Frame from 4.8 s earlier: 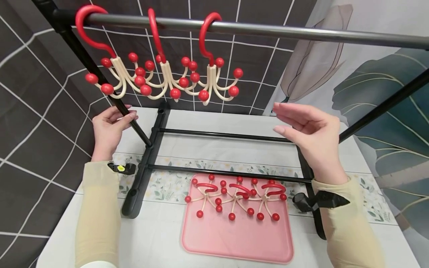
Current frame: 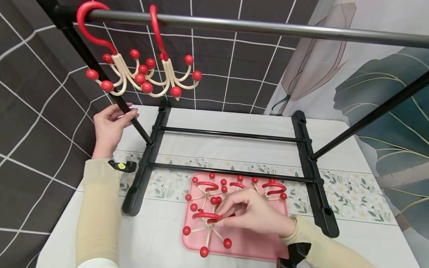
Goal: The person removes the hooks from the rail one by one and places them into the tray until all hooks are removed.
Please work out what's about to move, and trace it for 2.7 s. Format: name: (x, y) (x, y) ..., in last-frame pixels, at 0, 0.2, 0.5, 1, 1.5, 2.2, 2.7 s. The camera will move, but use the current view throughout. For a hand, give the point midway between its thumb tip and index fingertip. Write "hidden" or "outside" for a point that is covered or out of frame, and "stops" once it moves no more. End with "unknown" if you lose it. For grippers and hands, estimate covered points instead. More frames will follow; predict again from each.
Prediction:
right hand: (221, 224) (219, 225) (218, 224) (216, 227) (215, 221) (235, 161) unknown

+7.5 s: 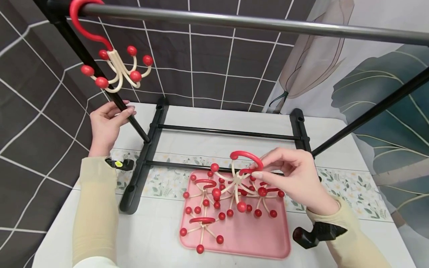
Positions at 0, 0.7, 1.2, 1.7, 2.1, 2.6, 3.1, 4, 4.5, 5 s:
red and cream multi-prong hook: (238, 179) (246, 213) (244, 222) (242, 222) stops
right hand: (261, 172) (271, 212) (263, 223) (260, 224) (259, 223) (255, 222) (256, 212) (261, 181) (258, 159) (251, 151)

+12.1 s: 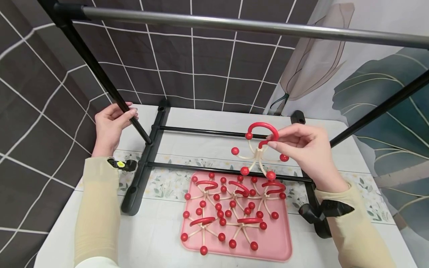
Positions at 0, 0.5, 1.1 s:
red and cream multi-prong hook: (259, 153) (274, 165) hidden
right hand: (276, 140) (295, 156) unknown

